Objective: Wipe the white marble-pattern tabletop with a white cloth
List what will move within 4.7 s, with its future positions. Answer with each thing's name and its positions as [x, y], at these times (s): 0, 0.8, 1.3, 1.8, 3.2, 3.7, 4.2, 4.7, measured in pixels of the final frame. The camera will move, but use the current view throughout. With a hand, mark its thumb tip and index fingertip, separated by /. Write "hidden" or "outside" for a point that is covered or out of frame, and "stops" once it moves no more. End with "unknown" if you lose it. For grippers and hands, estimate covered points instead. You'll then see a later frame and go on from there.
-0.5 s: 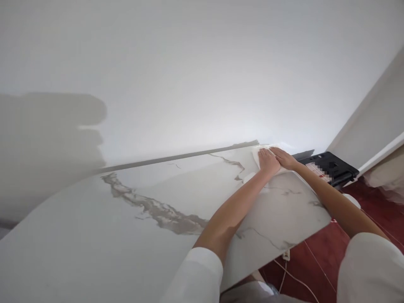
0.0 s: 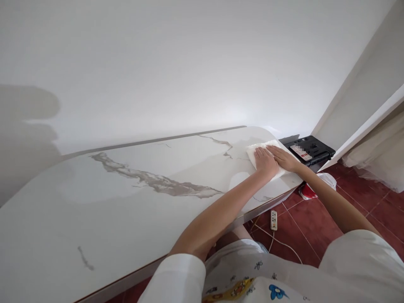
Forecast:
white cloth: [267, 159] [285, 171] [269, 154] [248, 138] [269, 144] [284, 158] [278, 182] [181, 233]
left hand: [273, 159]/[264, 148] [294, 172]/[281, 159] [278, 153]/[268, 143] [254, 134]/[248, 129] [275, 141]/[267, 134] [292, 158]/[282, 147] [283, 185]/[275, 168] [174, 241]/[183, 210]
right hand: [273, 157]/[265, 148] [292, 167]/[281, 160] [275, 150]/[267, 145] [253, 133]/[248, 129] [274, 139]/[269, 134] [289, 154]/[283, 147] [284, 181]/[276, 168] [179, 235]/[176, 207]

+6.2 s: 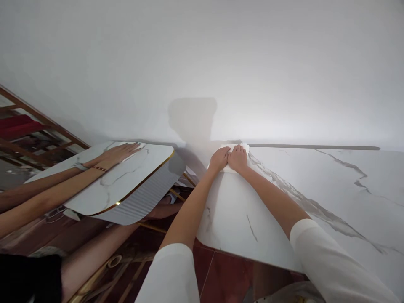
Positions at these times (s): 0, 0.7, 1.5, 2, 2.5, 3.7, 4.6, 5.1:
white cloth: [230, 157] [242, 151] [228, 183] [216, 214] [231, 200] [244, 152] [247, 176] [234, 215]
left hand: [227, 153]/[231, 149] [240, 149]/[242, 145] [226, 181]/[230, 170] [211, 216]/[217, 197] [229, 197]/[232, 184] [242, 148]/[246, 144] [244, 174]/[246, 164] [229, 214]/[233, 195]
right hand: [231, 153]/[237, 146] [244, 148]/[245, 144] [229, 181]/[233, 169] [215, 217]/[220, 196] [234, 197]/[237, 181] [247, 148]/[247, 145] [248, 174]/[250, 163] [233, 215]/[237, 194]

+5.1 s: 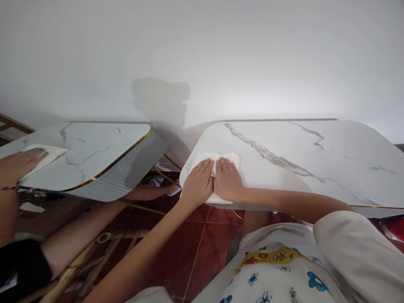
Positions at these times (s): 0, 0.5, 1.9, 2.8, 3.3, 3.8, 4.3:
white cloth: [215, 176] [223, 179] [236, 126] [237, 146] [222, 180] [238, 180] [238, 144]
left hand: [210, 175]/[213, 161] [222, 176]/[221, 163] [235, 121]/[236, 120] [235, 144]/[237, 137] [220, 179]/[222, 166] [237, 177]/[239, 165] [234, 139]/[238, 135]
right hand: [213, 174]/[216, 160] [227, 176]/[225, 163] [237, 120]/[238, 122] [238, 143]/[238, 136] [223, 178]/[226, 163] [241, 176]/[241, 163] [238, 140]/[238, 134]

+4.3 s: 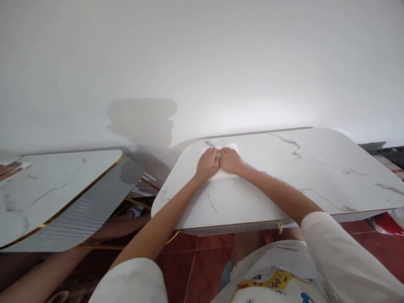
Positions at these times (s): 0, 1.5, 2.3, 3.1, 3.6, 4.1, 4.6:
white cloth: [220, 161] [230, 151] [226, 206] [233, 157] [228, 142] [237, 140] [236, 153]
left hand: [215, 157]/[220, 152] [225, 150]/[229, 148] [224, 206]/[227, 188] [229, 153]/[232, 152] [224, 138]/[228, 136] [233, 136]/[236, 137] [233, 149]/[236, 146]
right hand: [220, 157]/[220, 151] [230, 149]/[230, 143] [229, 205]/[227, 187] [234, 153]/[232, 150] [230, 138]/[230, 138] [238, 135]/[237, 135] [238, 149]/[237, 143]

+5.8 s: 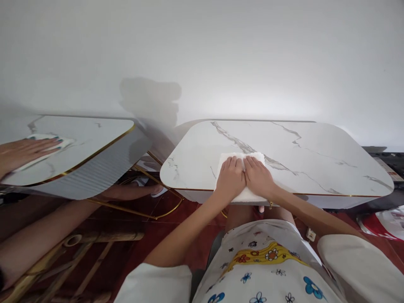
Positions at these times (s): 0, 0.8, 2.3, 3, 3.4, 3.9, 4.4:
white cloth: [243, 175] [244, 131] [243, 158] [258, 178] [256, 155] [253, 132] [251, 125]
left hand: [241, 171]/[244, 162] [242, 126]/[244, 128] [241, 155]/[244, 150] [258, 173]/[259, 162] [254, 151]/[256, 150] [252, 128]/[253, 129] [250, 120]/[251, 122]
right hand: [246, 171]/[243, 160] [247, 127]/[244, 127] [246, 156]/[246, 148] [264, 175]/[261, 164] [259, 152]/[256, 146] [256, 128]/[254, 127] [254, 120]/[253, 123]

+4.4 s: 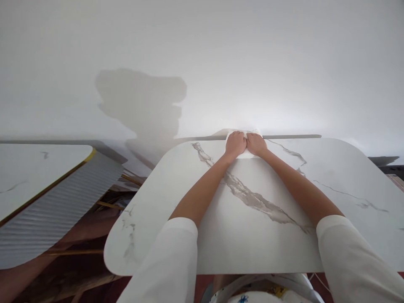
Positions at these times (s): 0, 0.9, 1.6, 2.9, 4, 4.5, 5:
white cloth: [244, 143] [256, 154] [251, 219] [267, 177] [262, 143] [268, 165] [274, 224]
left hand: [242, 137]/[244, 138] [255, 150]/[256, 148] [248, 216]/[250, 198] [266, 173]/[267, 171] [263, 140]/[264, 139] [268, 164]/[269, 160] [275, 225]/[274, 205]
right hand: [247, 138]/[246, 139] [260, 150]/[258, 143] [256, 217]/[252, 197] [271, 172]/[265, 167] [267, 140]/[262, 138] [272, 163]/[269, 154] [282, 224]/[273, 201]

